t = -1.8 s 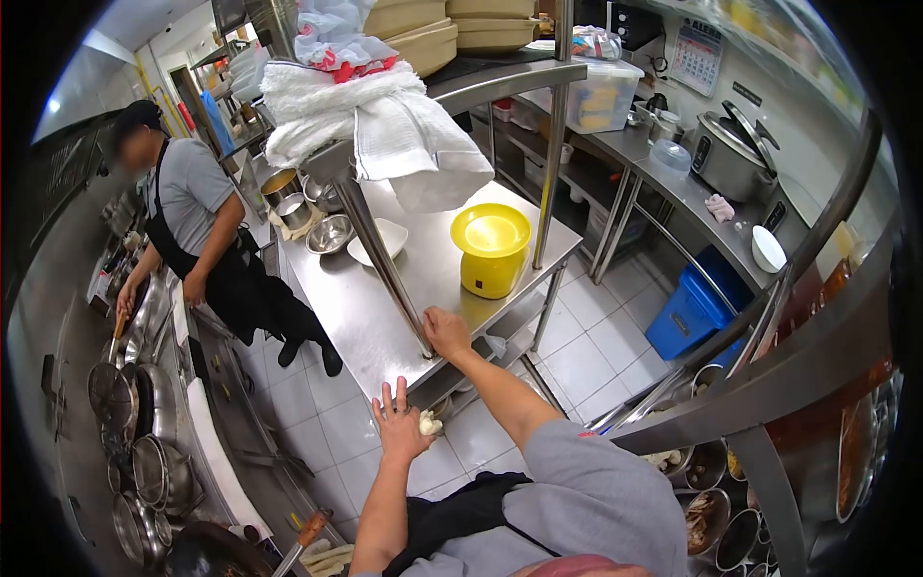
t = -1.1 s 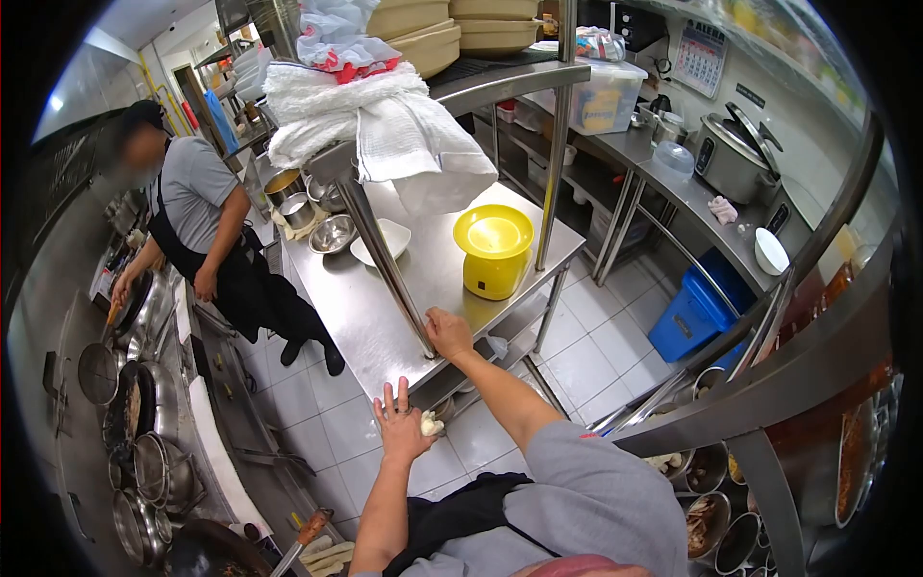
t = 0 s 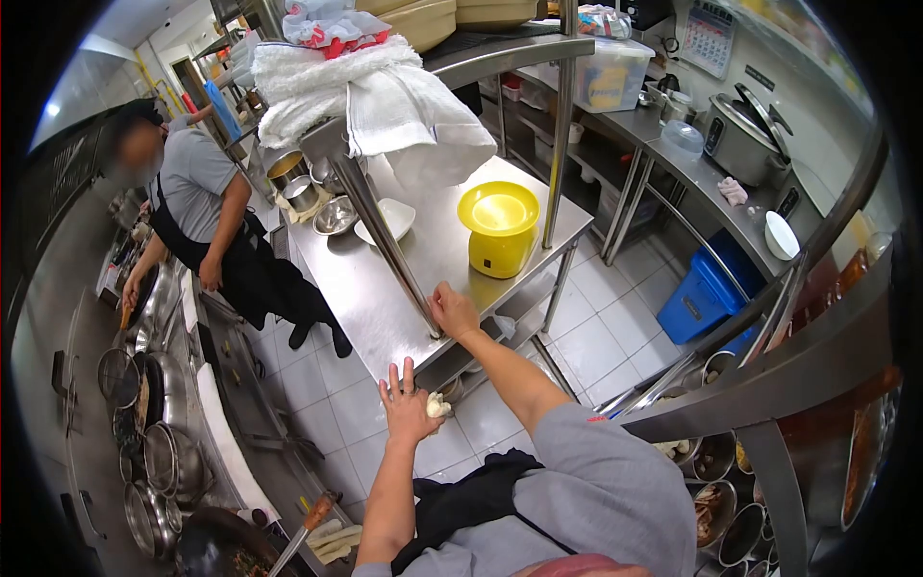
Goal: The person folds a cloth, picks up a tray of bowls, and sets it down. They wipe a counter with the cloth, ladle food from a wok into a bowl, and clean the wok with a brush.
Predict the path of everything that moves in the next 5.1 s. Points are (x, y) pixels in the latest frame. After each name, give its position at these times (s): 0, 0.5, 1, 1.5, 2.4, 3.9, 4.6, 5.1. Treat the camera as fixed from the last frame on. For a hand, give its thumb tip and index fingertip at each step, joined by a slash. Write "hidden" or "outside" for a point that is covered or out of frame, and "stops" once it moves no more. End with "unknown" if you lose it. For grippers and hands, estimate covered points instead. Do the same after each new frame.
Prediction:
folded pale yellow cloth: (437, 405) (438, 406) (437, 406) (438, 407) (411, 477) (401, 543) outside outside
long steel ladle with wooden handle: (293, 545) (293, 545) (293, 545) (293, 545) (293, 545) (293, 545) (296, 559) (315, 563)
left hand: (441, 414)/(428, 401) (442, 415)/(428, 400) (441, 416)/(427, 400) (443, 416)/(427, 402) (420, 481)/(404, 474) (404, 537)/(397, 540) outside outside/(358, 568)
right hand: (433, 298)/(438, 296) (436, 298)/(434, 294) (439, 300)/(434, 302) (441, 299)/(438, 299) (439, 301)/(436, 299) (325, 501)/(307, 492) (357, 539)/(340, 532) (380, 543)/(363, 538)

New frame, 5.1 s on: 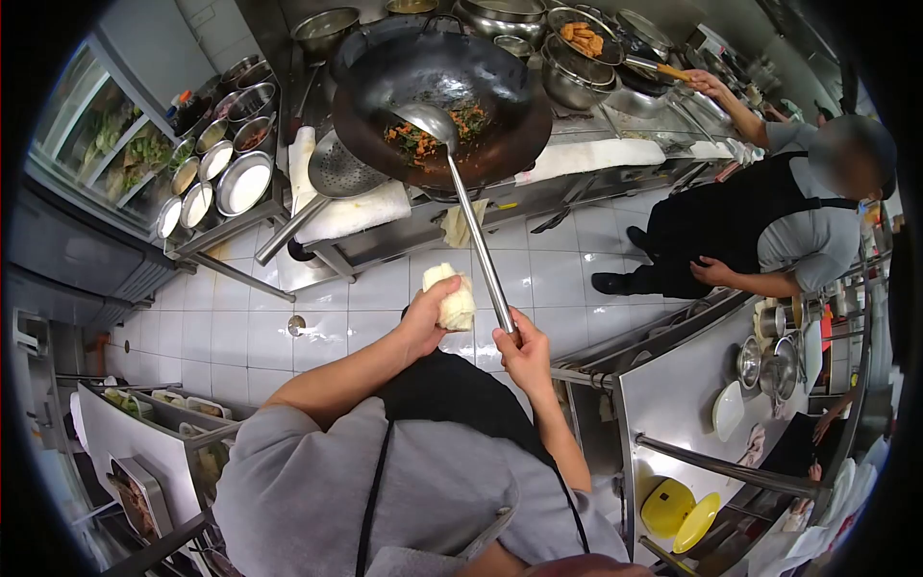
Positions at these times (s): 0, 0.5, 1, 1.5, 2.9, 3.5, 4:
folded pale yellow cloth: (451, 297) (449, 301) (441, 302) (435, 278) (439, 108) (419, 87) (417, 89)
long steel ladle with wooden handle: (469, 216) (484, 223) (484, 228) (485, 228) (512, 142) (491, 116) (490, 108)
large black wok: (441, 110) (441, 110) (441, 110) (441, 110) (421, 48) (409, 44) (413, 41)
left hand: (455, 279)/(465, 282) (450, 283)/(461, 284) (439, 281)/(452, 288) (426, 255)/(444, 262) (438, 93)/(440, 97) (417, 75)/(421, 78) (415, 75)/(423, 80)
right hand: (496, 331)/(503, 308) (500, 342)/(509, 316) (500, 348)/(509, 323) (502, 348)/(510, 324) (495, 201)/(499, 189) (512, 135)/(507, 124) (538, 115)/(523, 92)

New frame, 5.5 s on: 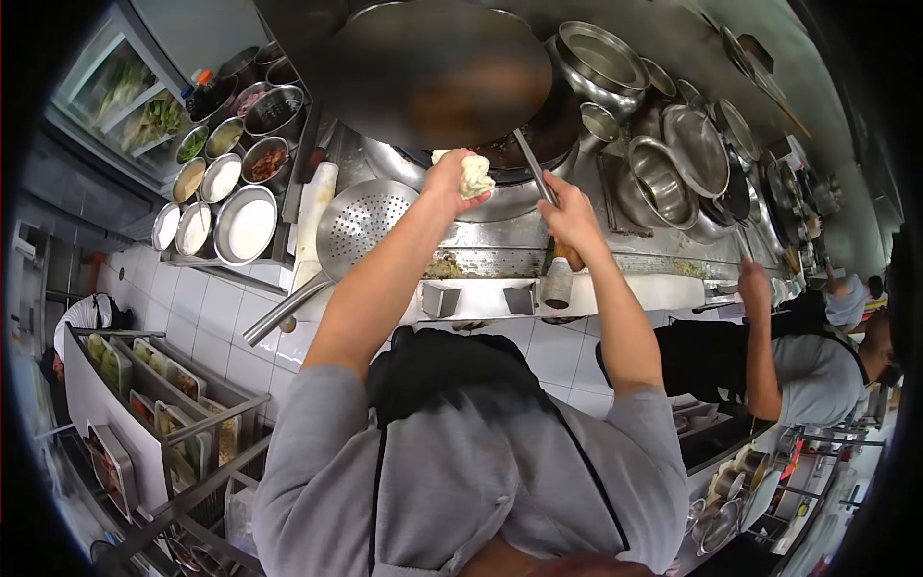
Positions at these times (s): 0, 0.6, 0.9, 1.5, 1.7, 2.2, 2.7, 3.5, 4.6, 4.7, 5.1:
folded pale yellow cloth: (469, 173) (461, 173) (461, 171) (450, 165) (437, 210) (434, 159) (433, 162) (433, 162) (450, 182) (450, 172) (436, 162)
long steel ladle with wooden handle: (537, 173) (509, 155) (529, 181) (535, 213) (531, 158) (517, 177) (537, 203) (528, 192) (557, 166) (553, 164) (504, 210)
large black wok: (469, 94) (465, 98) (461, 97) (468, 107) (474, 102) (471, 101) (469, 98) (469, 98) (475, 114) (480, 108) (475, 99)
left hand: (468, 152)/(476, 158) (466, 154)/(470, 164) (466, 154)/(473, 163) (450, 149)/(454, 152) (442, 198)/(443, 195) (439, 142)/(443, 146) (440, 142)/(447, 153) (436, 137)/(443, 151) (453, 165)/(459, 169) (454, 154)/(460, 157) (442, 144)/(447, 151)
right hand: (544, 206)/(550, 174) (507, 180)/(516, 149) (550, 261)/(552, 220) (559, 273)/(561, 232) (544, 226)/(553, 185) (508, 261)/(528, 218) (561, 272)/(567, 234) (528, 243)/(540, 213) (565, 250)/(580, 204) (558, 256)/(577, 210) (486, 281)/(512, 246)

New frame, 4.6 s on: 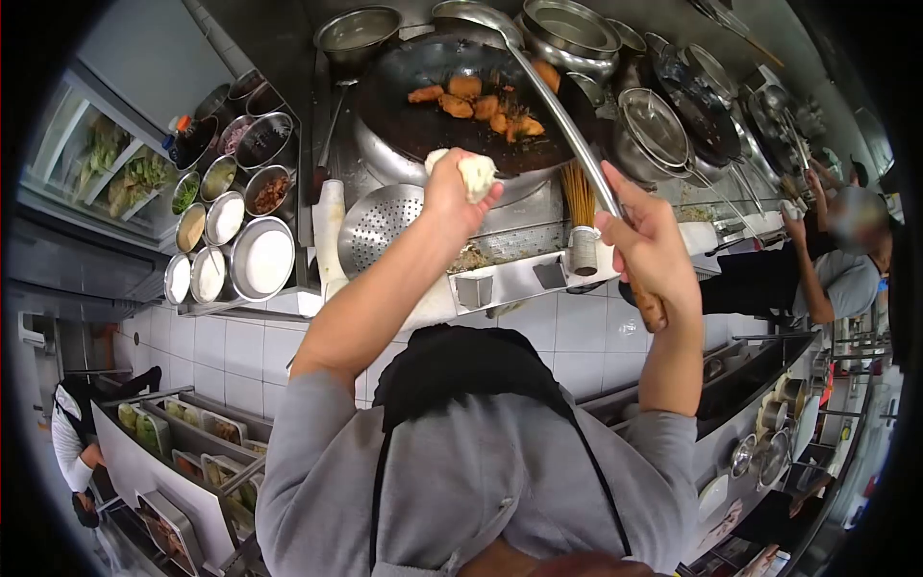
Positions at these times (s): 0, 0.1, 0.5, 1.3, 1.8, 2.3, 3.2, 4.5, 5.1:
folded pale yellow cloth: (469, 173) (464, 164) (444, 158) (449, 162) (452, 161) (398, 261) (430, 406) (505, 447) (476, 423)
long steel ladle with wooden handle: (573, 140) (569, 139) (523, 191) (516, 183) (493, 176) (493, 187) stops
white squarish dish: (712, 495) (712, 495) (712, 495) (712, 495) (712, 495) (712, 495) (717, 502) (689, 486) (689, 486)
left hand: (469, 157)/(476, 160) (465, 146)/(471, 148) (447, 139)/(453, 145) (452, 143)/(459, 151) (453, 141)/(460, 151) (395, 238)/(439, 245) (431, 416)/(454, 384) (502, 460)/(524, 436) (486, 438)/(499, 399)
right hand: (600, 217)/(602, 172) (596, 224)/(601, 178) (522, 262)/(539, 224) (518, 239)/(533, 207) (499, 227)/(512, 193) (497, 375)/(495, 389) (701, 493)/(708, 498) (535, 435)/(532, 443) (516, 414)/(515, 415)

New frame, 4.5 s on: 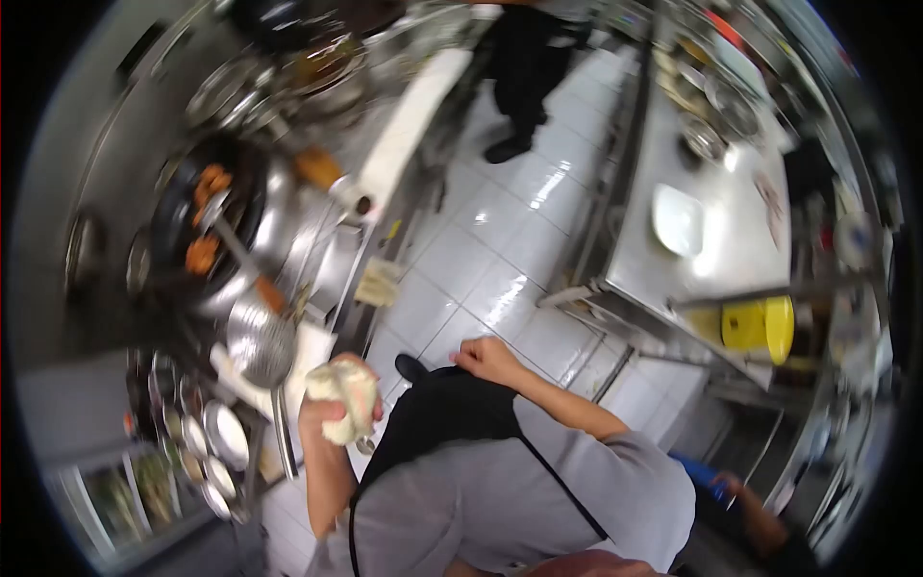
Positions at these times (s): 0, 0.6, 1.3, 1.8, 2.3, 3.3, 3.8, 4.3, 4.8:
folded pale yellow cloth: (346, 400) (321, 402) (238, 391) (237, 386) (242, 366) (220, 267) (214, 274) (216, 280) (219, 266)
long steel ladle with wooden handle: (238, 251) (238, 251) (229, 235) (200, 238) (219, 226) (221, 225) (215, 256) (204, 227) (232, 225)
left hand: (340, 413)/(372, 374) (324, 407)/(329, 370) (227, 384)/(239, 363) (224, 382)/(237, 364) (224, 359)/(236, 346) (213, 265)/(218, 262) (198, 268)/(204, 260) (206, 274)/(211, 271) (206, 258)/(214, 255)
right hand: (459, 348)/(473, 354) (426, 351)/(432, 351) (260, 257)/(254, 228) (216, 249)/(216, 245) (273, 236)/(255, 211) (243, 229)/(238, 208) (247, 255)/(241, 232) (240, 241)/(233, 214) (279, 245)/(265, 216)

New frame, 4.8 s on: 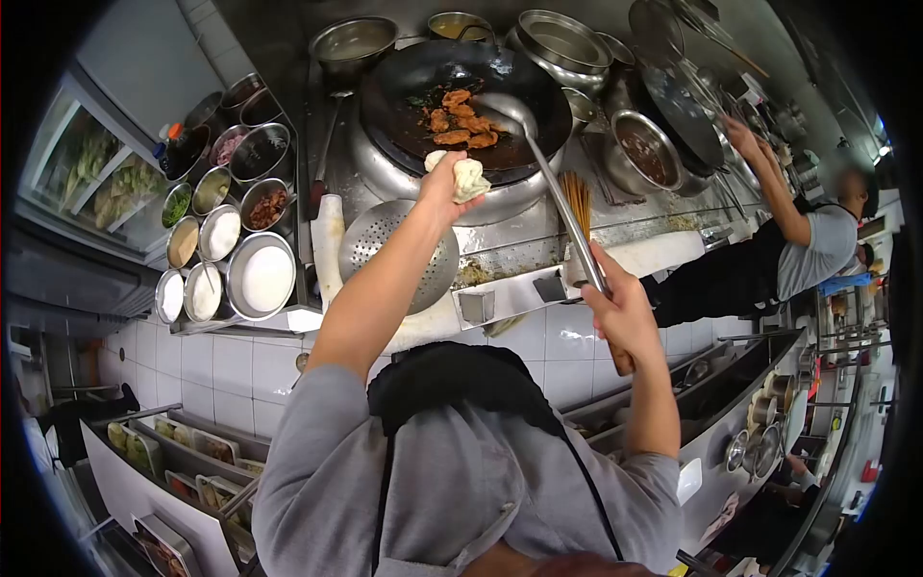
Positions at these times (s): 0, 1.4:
long steel ladle with wooden handle: (562, 209) (566, 185)
right hand: (585, 288)/(589, 246) (582, 262)/(590, 224)

